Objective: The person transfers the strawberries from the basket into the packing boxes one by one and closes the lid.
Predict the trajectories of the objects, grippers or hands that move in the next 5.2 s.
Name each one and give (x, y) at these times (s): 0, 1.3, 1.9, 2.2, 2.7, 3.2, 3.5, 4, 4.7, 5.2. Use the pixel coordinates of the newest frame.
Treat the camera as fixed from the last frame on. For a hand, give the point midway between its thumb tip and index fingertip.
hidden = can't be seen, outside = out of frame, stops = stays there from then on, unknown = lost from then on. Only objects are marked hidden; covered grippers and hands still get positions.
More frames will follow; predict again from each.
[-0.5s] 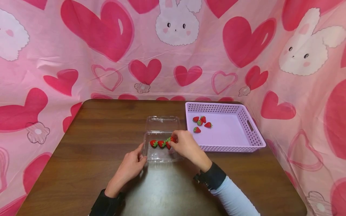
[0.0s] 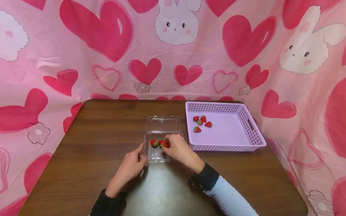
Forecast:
red strawberry: (166, 145) (160, 150) (157, 151) (155, 151) stops
right hand: (162, 147) (157, 154) (157, 153) (156, 153) (153, 152) (154, 152) (156, 152) (158, 150) (166, 139) (178, 130)

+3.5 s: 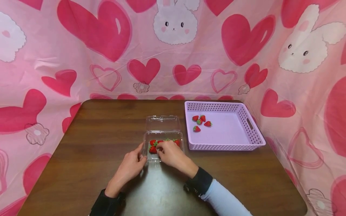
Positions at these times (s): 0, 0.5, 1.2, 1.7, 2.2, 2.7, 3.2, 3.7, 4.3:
right hand: (155, 152) (158, 150) (166, 139) (177, 130) (187, 125) (195, 125) (196, 128) stops

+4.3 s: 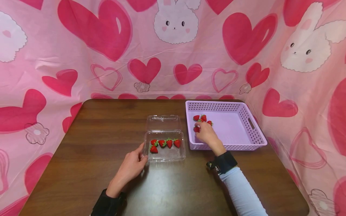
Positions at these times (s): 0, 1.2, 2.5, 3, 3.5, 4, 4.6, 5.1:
red strawberry: (197, 130) (196, 132) (196, 132) (196, 131) (196, 129) (196, 128) (192, 128) (188, 129)
right hand: (196, 130) (197, 134) (197, 134) (197, 132) (197, 131) (195, 130) (192, 130) (188, 132)

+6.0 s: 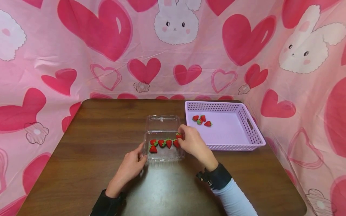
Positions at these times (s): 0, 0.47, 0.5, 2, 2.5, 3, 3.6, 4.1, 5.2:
red strawberry: (179, 136) (173, 142) (173, 143) (162, 149) stops
right hand: (177, 138) (171, 144) (170, 145) (159, 152) (160, 151) (162, 147) (168, 141) (177, 135) (199, 126)

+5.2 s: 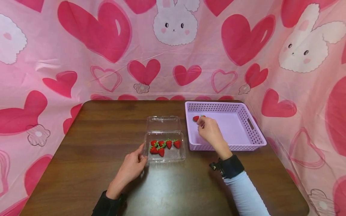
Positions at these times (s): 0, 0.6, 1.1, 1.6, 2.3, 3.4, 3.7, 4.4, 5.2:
right hand: (199, 126) (205, 126) (209, 125) (209, 124) (207, 127) (205, 131) (205, 131) (204, 130) (203, 129)

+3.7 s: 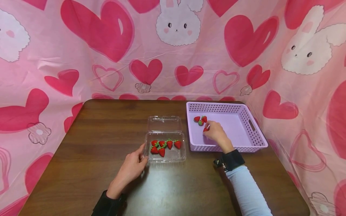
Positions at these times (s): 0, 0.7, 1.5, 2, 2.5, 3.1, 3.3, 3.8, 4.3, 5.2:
red strawberry: (206, 130) (205, 129) (204, 128) (204, 128) (201, 129) (197, 129) (194, 131) (188, 133) (178, 140) (171, 145)
right hand: (206, 132) (206, 131) (204, 129) (203, 130) (200, 131) (195, 132) (192, 133) (186, 136) (175, 143) (168, 148)

